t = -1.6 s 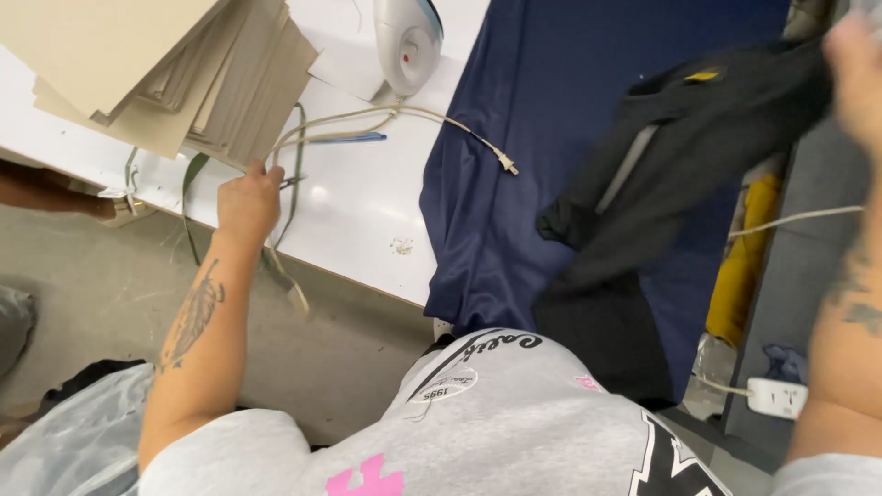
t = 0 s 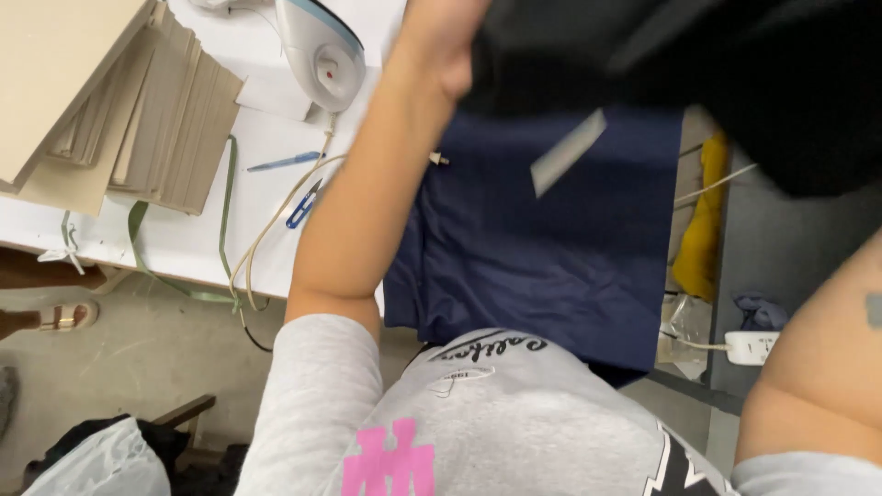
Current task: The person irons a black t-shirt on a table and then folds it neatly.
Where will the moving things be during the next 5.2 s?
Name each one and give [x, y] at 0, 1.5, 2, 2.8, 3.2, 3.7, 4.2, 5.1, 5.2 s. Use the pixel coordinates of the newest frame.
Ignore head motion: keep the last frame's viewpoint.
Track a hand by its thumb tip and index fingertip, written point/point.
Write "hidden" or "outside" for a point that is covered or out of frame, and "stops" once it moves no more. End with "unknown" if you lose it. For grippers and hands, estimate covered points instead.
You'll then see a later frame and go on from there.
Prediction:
black t-shirt: [675, 62] [542, 190] [531, 210] [521, 218] [544, 215] [522, 213] [512, 198] [534, 204] [535, 202]
white electric iron: [324, 52] [324, 52] [324, 52] [316, 38] [504, 234] [628, 218] [633, 227] [561, 128] [573, 112]
left hand: [534, 35]/[551, 34] [405, 278]/[410, 257] [356, 282]/[357, 265] [330, 68]/[286, 64] [474, 221]/[440, 205] [617, 182]/[586, 179] [639, 215]/[610, 202] [567, 142]/[547, 124] [585, 120]/[564, 100]
right hand: [857, 58]/[863, 19] [651, 319]/[641, 308] [622, 340]/[628, 322] [580, 242]/[606, 213] [600, 241]/[621, 216] [612, 325]/[629, 322] [665, 175]/[679, 184] [586, 74]/[609, 82] [611, 68]/[622, 82]

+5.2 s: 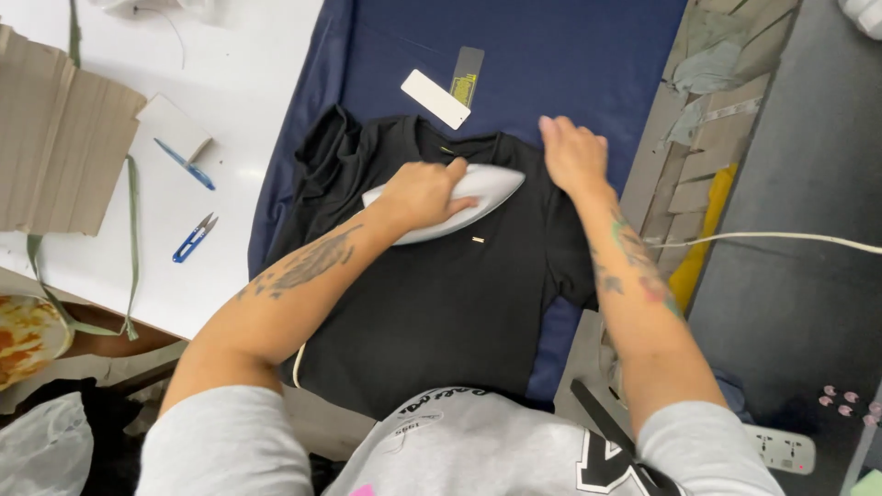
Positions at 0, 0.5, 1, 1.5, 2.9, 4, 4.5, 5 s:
black t-shirt: [434, 269] [440, 265] [431, 270] [436, 262] [436, 263] [426, 260] [394, 257] [403, 260]
white electric iron: [444, 201] [465, 176] [385, 226] [448, 185] [390, 125] [370, 281] [370, 281] [339, 318]
left hand: [473, 202]/[457, 172] [498, 164]/[483, 138] [414, 213]/[395, 193] [479, 162]/[456, 146] [404, 81]/[380, 84] [317, 187]/[304, 160] [266, 194]/[250, 181] [352, 309]/[350, 279]
right hand: [537, 127]/[554, 142] [597, 167]/[609, 184] [535, 159]/[544, 131] [558, 154]/[569, 128] [497, 129]/[516, 96] [496, 131]/[514, 98] [502, 149]/[516, 111] [449, 342]/[463, 300]

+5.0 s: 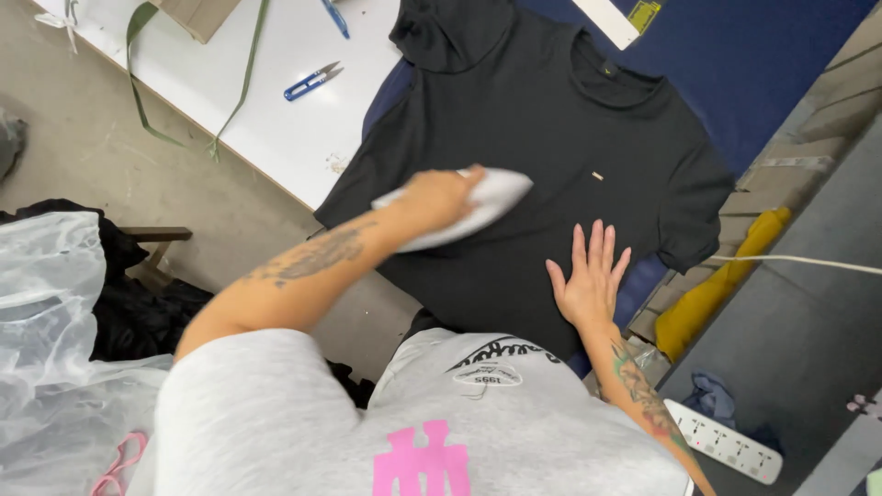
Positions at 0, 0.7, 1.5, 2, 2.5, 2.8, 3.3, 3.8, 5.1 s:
white electric iron: [452, 207] [480, 147] stops
left hand: [475, 200]/[477, 172] [427, 189]/[424, 193] [371, 149]/[376, 163] [301, 79]/[320, 89] [671, 450]/[724, 443] [633, 491]/[636, 484] outside [640, 484]/[642, 488] [690, 391]/[692, 395]
right hand: [549, 263]/[578, 228] [531, 275]/[539, 257] [577, 464]/[576, 456] outside [617, 486]/[613, 482] [593, 484]/[601, 485] [570, 393]/[570, 394] [662, 432]/[657, 424] [702, 439]/[705, 442]

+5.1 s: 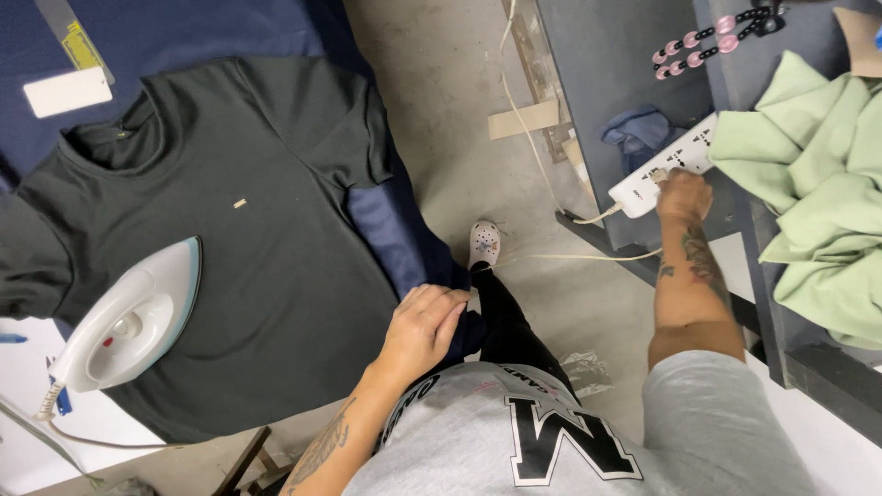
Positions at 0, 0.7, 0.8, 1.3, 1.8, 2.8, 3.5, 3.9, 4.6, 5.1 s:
black t-shirt: [214, 255] [214, 255] [214, 255] [214, 255] [214, 255] [214, 255] [214, 255] [224, 271] [237, 250] [213, 260]
white electric iron: [131, 320] [131, 320] [131, 320] [131, 320] [131, 320] [131, 320] [151, 315] [245, 275] [153, 370] [171, 362]
left hand: [462, 302]/[473, 298] [464, 292]/[468, 288] [466, 293]/[472, 289] [458, 292]/[464, 286] [464, 291]/[469, 287] [450, 304]/[446, 291] [143, 320]/[110, 313] [243, 283]/[220, 264] [106, 383]/[86, 386] [116, 388]/[112, 374]
right hand: [665, 181]/[672, 179] [657, 168]/[662, 173] [657, 165]/[661, 170] [643, 168]/[655, 177] [641, 167]/[656, 172] [669, 156]/[692, 165] [363, 320]/[363, 297] [365, 316]/[367, 298] [206, 334]/[178, 288] [204, 330]/[173, 296]

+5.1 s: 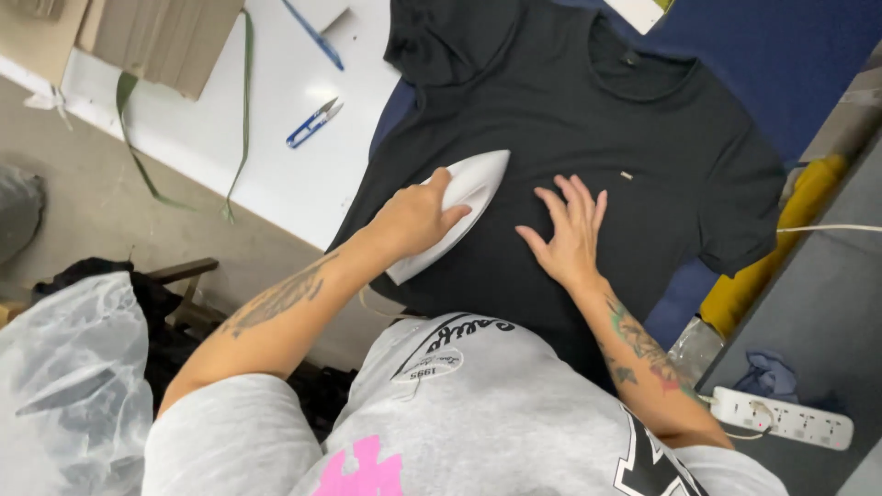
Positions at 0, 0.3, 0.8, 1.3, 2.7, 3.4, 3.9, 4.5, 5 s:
black t-shirt: [551, 186] [551, 178] [552, 173] [561, 236] [574, 214] [584, 213] [583, 218] [587, 227] [576, 218]
white electric iron: [448, 214] [412, 197] [406, 210] [407, 241] [494, 253] [494, 253] [494, 250] [581, 128] [511, 81]
left hand: [463, 210]/[443, 189] [429, 192]/[408, 172] [423, 222]/[409, 198] [421, 264]/[413, 232] [523, 138]/[520, 123] [551, 102]/[561, 82] [518, 268]/[511, 244] [631, 122]/[612, 97] [554, 56]/[529, 29]
right hand: [519, 228]/[539, 189] [522, 191]/[528, 191] [545, 29]/[566, 14] [601, 168]/[620, 142] [583, 122]/[618, 99] [603, 153]/[625, 123] [620, 164]/[646, 134] [645, 164]/[652, 156] [633, 163]/[644, 168]

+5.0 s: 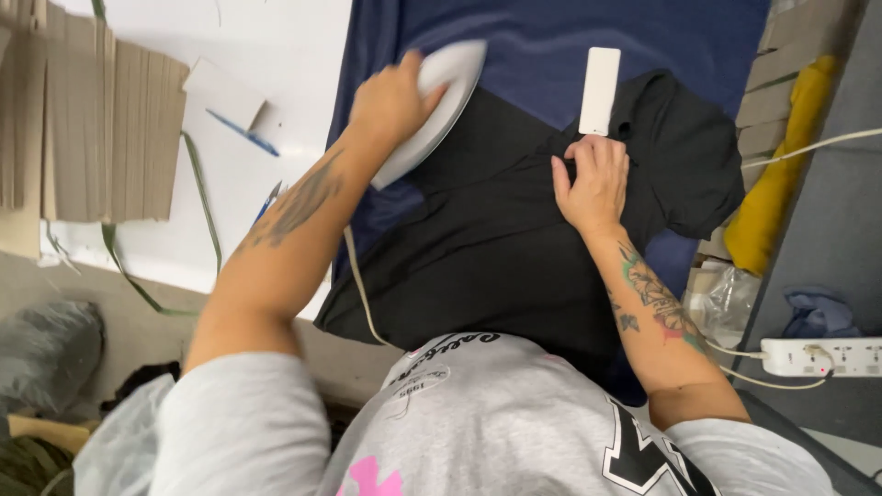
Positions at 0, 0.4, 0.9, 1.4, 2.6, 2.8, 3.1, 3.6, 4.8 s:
black t-shirt: [517, 227] [522, 230] [527, 238] [520, 247] [442, 252] [446, 252] [453, 251] stops
white electric iron: [427, 113] [407, 131] [413, 118] [398, 310] [444, 192] [461, 185] [546, 153] [509, 195] [552, 154]
left hand: [446, 85]/[416, 67] [416, 103]/[387, 99] [422, 86]/[392, 82] [391, 325]/[369, 303] [462, 197]/[438, 170] [481, 192]/[465, 161] [577, 153]/[562, 128] [506, 210]/[529, 198] [568, 169]/[582, 143]
right hand: [557, 158]/[569, 159] [555, 155]/[569, 157] [560, 159]/[573, 141] [487, 103]/[512, 90] [587, 200]/[612, 188] [576, 205]/[616, 181] [577, 228]/[578, 214] [612, 247]/[607, 243] [651, 258]/[639, 254]

